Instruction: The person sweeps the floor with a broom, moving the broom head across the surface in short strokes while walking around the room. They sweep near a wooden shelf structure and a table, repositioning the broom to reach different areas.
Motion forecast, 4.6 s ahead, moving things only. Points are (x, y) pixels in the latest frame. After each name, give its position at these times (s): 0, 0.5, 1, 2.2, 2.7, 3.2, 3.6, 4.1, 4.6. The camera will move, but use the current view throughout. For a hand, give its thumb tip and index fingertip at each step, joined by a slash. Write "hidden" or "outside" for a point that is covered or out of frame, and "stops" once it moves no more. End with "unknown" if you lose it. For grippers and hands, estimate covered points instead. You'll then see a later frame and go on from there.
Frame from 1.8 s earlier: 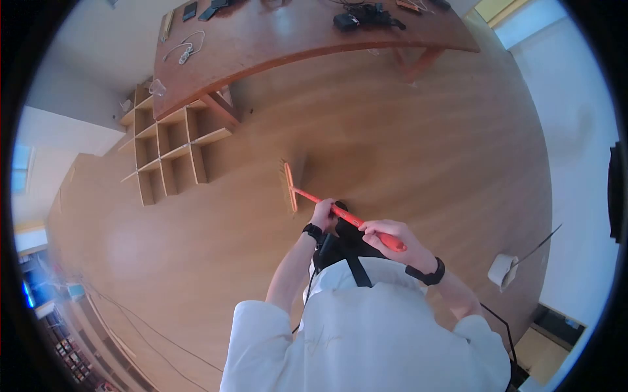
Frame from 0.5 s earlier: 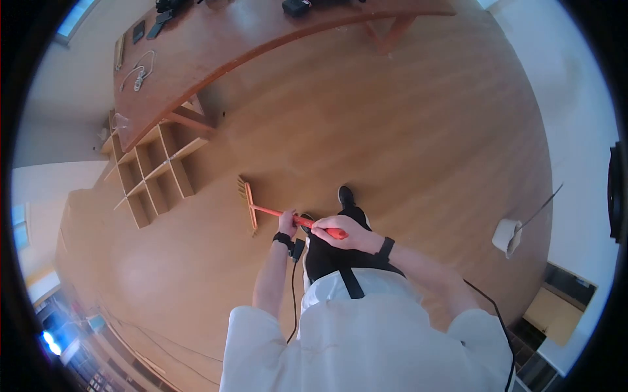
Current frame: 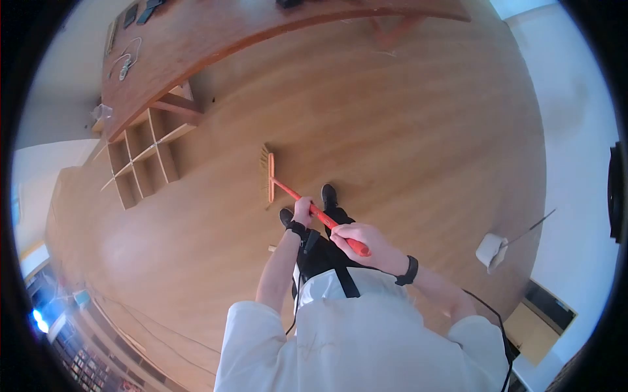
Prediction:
broom with red handle: (296, 196) (293, 195) (328, 187) (326, 184) (303, 204) (340, 182) (318, 189) (288, 204) (284, 210)
left hand: (311, 198)/(311, 200) (305, 197)/(306, 199) (338, 189)/(338, 192) (343, 186)/(343, 187) (318, 199)/(316, 201) (354, 173)/(355, 176) (331, 182)/(331, 185) (308, 198)/(310, 200) (315, 195)/(317, 198)
right hand: (338, 239)/(340, 238) (350, 230)/(347, 230) (384, 225)/(384, 224) (395, 226)/(393, 226) (360, 232)/(359, 228) (403, 216)/(402, 213) (396, 221)/(391, 221) (341, 245)/(338, 240) (324, 261)/(323, 258)

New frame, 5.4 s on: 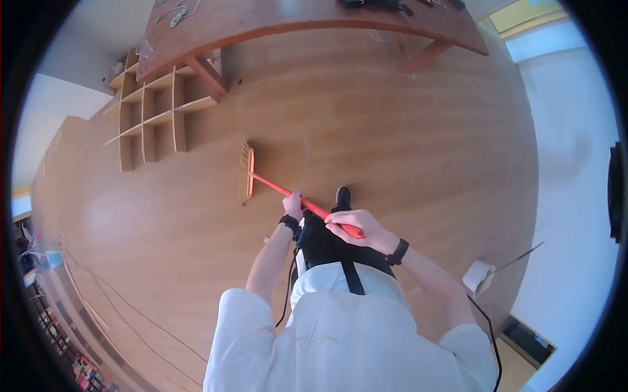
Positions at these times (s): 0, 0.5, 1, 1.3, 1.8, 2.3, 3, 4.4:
broom with red handle: (285, 192) (313, 173) (390, 153) (389, 152) (390, 151) (406, 154) (389, 154) (403, 148)
left hand: (300, 192)/(300, 195) (314, 179)/(316, 182) (384, 164)/(384, 165) (379, 161)/(380, 162) (382, 162)/(383, 163) (397, 161)/(397, 163) (383, 161)/(383, 162) (398, 153)/(400, 156)
right hand: (334, 229)/(333, 224) (370, 201)/(370, 199) (453, 173)/(453, 175) (460, 174)/(460, 170) (457, 167)/(454, 167) (473, 176)/(471, 176) (456, 169)/(453, 169) (476, 163)/(473, 163)

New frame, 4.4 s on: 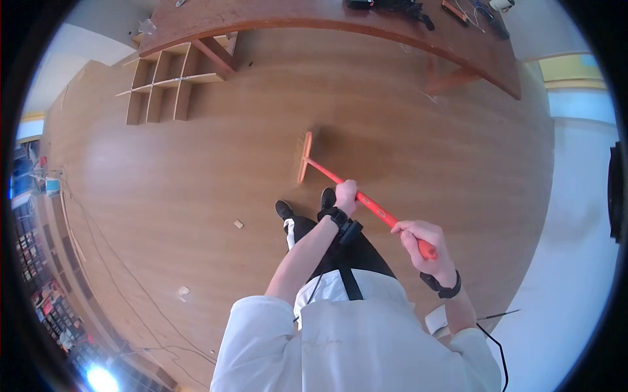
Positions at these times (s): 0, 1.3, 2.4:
broom with red handle: (339, 180) (267, 196) (391, 200)
left hand: (353, 182)/(353, 185) (282, 192)/(281, 193) (367, 195)/(366, 196)
right hand: (405, 234)/(401, 232) (304, 258)/(306, 256) (463, 251)/(460, 252)

